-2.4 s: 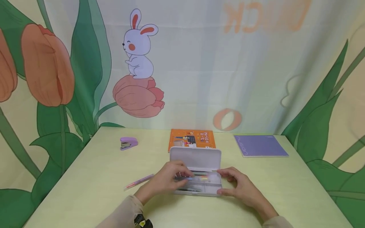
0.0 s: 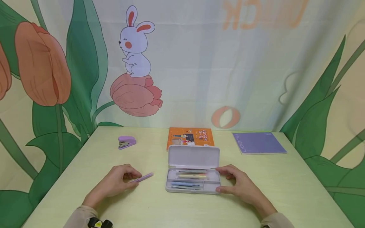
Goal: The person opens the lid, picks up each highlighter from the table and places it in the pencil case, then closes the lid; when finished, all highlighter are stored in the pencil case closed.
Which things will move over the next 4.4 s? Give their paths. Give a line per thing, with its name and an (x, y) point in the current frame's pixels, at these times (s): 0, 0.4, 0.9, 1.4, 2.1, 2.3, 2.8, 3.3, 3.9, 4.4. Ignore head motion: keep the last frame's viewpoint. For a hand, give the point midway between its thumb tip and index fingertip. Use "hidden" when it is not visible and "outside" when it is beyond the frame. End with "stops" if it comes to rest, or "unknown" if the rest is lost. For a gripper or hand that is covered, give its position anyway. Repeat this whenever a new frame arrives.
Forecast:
pink highlighter: (139, 180) (138, 179) (144, 178) (182, 177) (188, 184) (188, 184) (186, 185) (186, 185) (186, 185) hidden
left hand: (144, 175) (143, 174) (149, 173) (180, 172) (188, 175) (185, 176) (178, 161) (172, 165) (173, 174) (175, 170)
right hand: (213, 174) (213, 174) (213, 174) (213, 174) (213, 174) (213, 174) (213, 174) (215, 166) (211, 173) (209, 172)

